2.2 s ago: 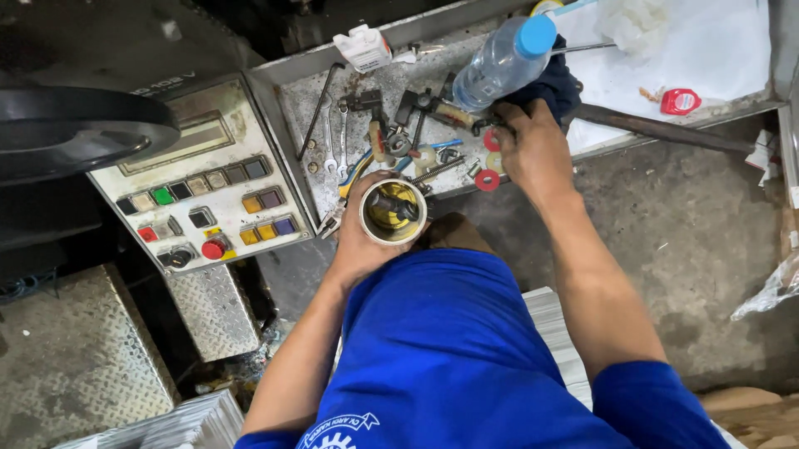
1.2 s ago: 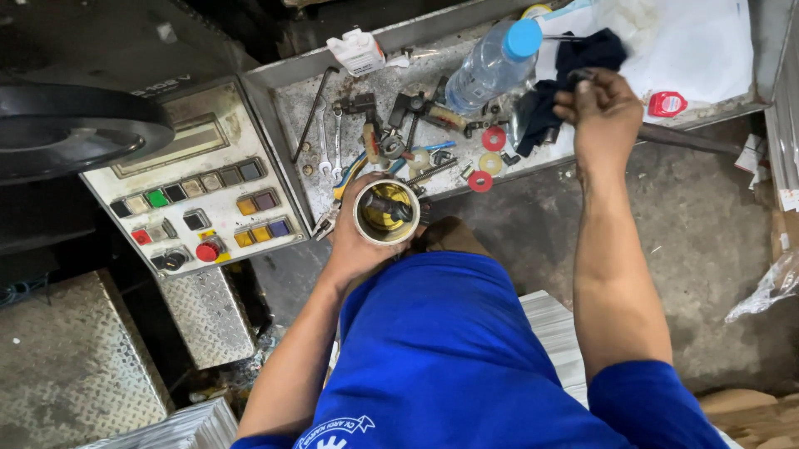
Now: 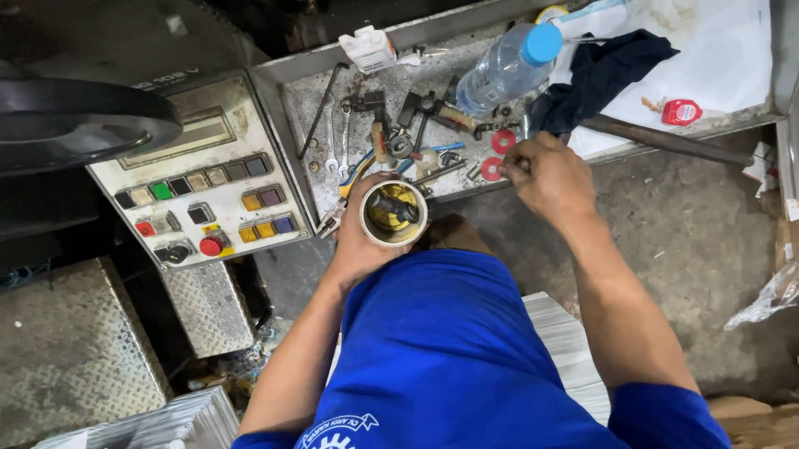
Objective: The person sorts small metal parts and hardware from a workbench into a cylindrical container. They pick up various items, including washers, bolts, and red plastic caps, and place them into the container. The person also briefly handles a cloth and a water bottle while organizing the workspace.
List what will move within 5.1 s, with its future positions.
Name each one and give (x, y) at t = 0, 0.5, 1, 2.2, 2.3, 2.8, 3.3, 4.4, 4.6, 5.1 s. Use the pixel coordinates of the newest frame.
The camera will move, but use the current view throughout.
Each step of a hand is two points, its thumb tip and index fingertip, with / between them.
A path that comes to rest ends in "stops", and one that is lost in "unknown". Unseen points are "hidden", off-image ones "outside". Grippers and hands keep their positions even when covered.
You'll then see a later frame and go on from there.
red rubber washer: (492, 168) (491, 175) (417, 215) (390, 229) (390, 229) (390, 229) hidden hidden hidden hidden
red rubber washer: (503, 141) (503, 141) (503, 141) (524, 144) (520, 144) hidden hidden (391, 228) stops
right hand: (503, 177)/(509, 168) (496, 178)/(498, 166) (425, 211)/(425, 209) (523, 143)/(531, 138) (517, 146)/(526, 140) (491, 151)/(499, 141) (396, 227)/(390, 212) (521, 154)/(527, 138) (526, 156)/(529, 141) (550, 132)/(544, 123)

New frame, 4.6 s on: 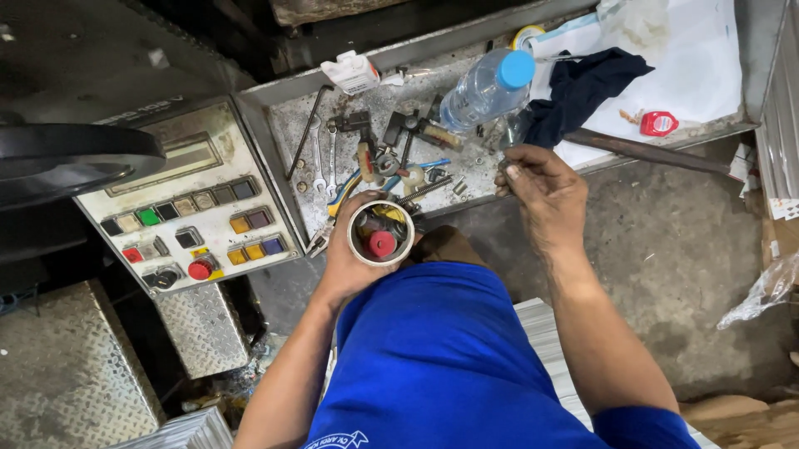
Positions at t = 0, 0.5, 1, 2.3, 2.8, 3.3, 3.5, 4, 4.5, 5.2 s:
right hand: (511, 169)/(512, 154) (533, 145)/(527, 136) (493, 157)/(499, 149) (475, 172)/(470, 166) (453, 196)/(453, 198) (467, 187)/(472, 180) (480, 175)/(479, 167) (483, 174)/(479, 164) (463, 193)/(467, 185) (444, 200)/(442, 189)

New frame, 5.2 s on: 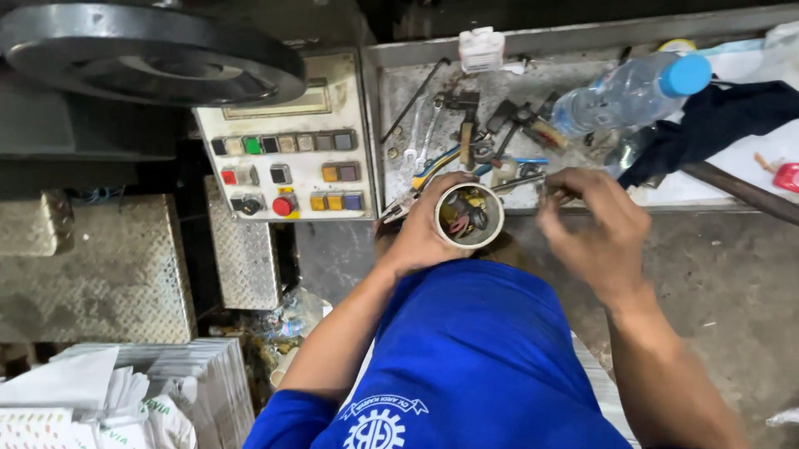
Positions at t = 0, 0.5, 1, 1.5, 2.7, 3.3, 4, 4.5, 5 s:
cylindrical can with purple label: (468, 216) (461, 213) (463, 217) (604, 231) outside outside stops
left hand: (482, 256)/(467, 183) (477, 252)/(466, 181) (473, 254)/(452, 175) (484, 254)/(468, 182) (465, 235)/(465, 212) (486, 262)/(482, 249) (463, 255)/(457, 245) (471, 196)/(472, 191) (475, 197)/(468, 196)
right hand: (544, 192)/(548, 180) (491, 229)/(493, 205) (473, 252)/(502, 182) (566, 257)/(631, 204) (794, 142)/outside (529, 176)/(526, 169) (535, 174)/(536, 161) unknown

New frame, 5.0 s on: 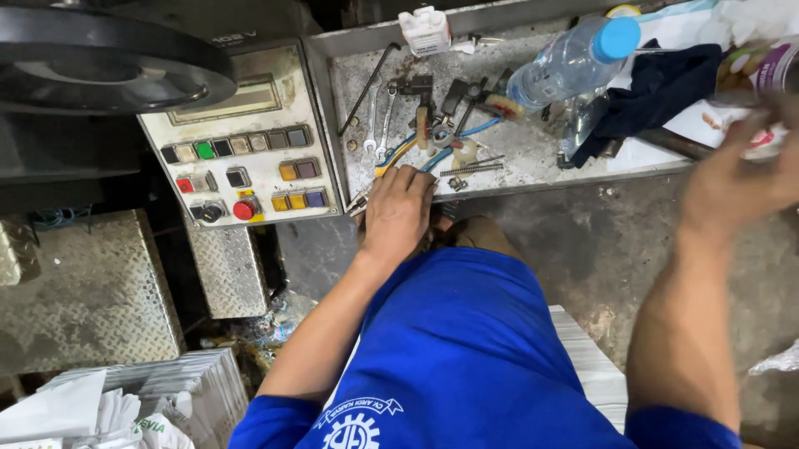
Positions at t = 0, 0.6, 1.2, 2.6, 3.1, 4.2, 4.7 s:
cylindrical can with purple label: (762, 71) (762, 71) (762, 71) (762, 71) (762, 71) outside outside
left hand: (436, 185)/(429, 185) (437, 214)/(436, 185) (439, 199)/(439, 185) (447, 190)/(443, 188) (446, 190)/(440, 192) (454, 199)/(447, 198) (457, 203)/(447, 201)

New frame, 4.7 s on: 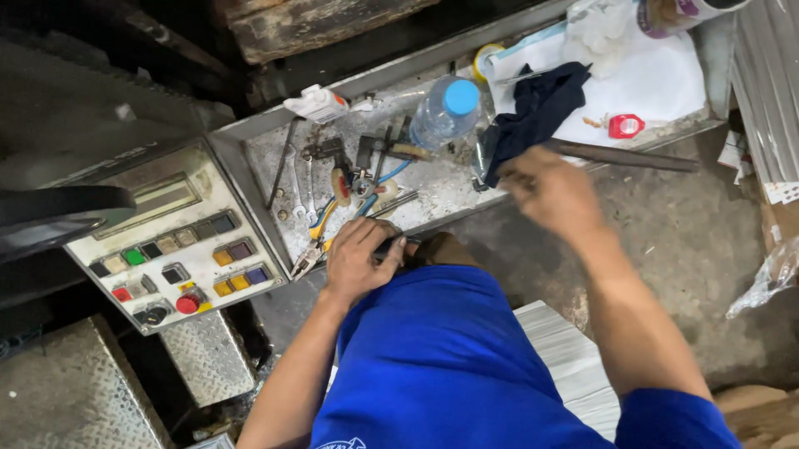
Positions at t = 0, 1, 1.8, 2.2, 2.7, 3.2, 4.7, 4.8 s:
pair of silver wrenches: (305, 190) (305, 190) (305, 190) (305, 190) (305, 190) (305, 190) (311, 166) (312, 165)
black hex key: (281, 163) (281, 163) (281, 163) (281, 163) (291, 150) (263, 170) (272, 165) (272, 165)
left hand: (403, 237)/(394, 236) (400, 240)/(395, 238) (396, 253)/(389, 252) (297, 215)/(288, 202) (282, 194)/(276, 186) (268, 197)/(249, 198) (314, 190)/(304, 191) (315, 190)/(303, 191)

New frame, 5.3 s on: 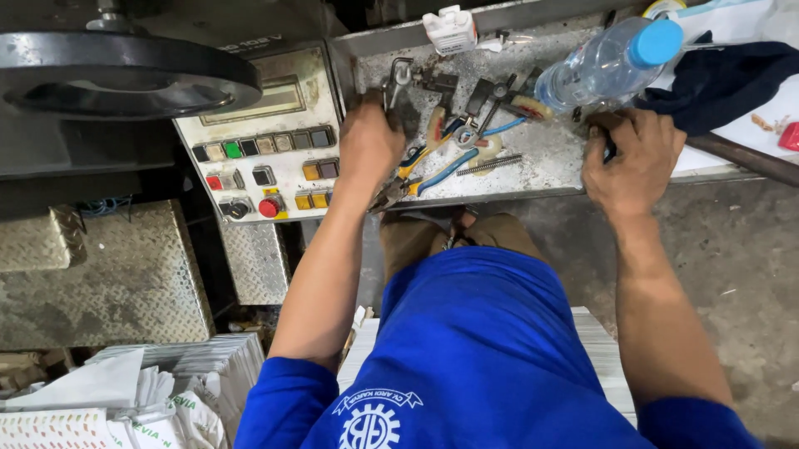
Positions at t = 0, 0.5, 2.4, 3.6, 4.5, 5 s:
pair of silver wrenches: (396, 84) (368, 99) (370, 121) hidden hidden hidden
left hand: (395, 116)/(377, 106) (379, 115)/(374, 115) (379, 134)/(373, 133) (449, 207)/(447, 180) (393, 200)/(394, 180) (388, 195)/(393, 183)
right hand: (597, 132)/(599, 120) (500, 159)/(499, 147) unknown

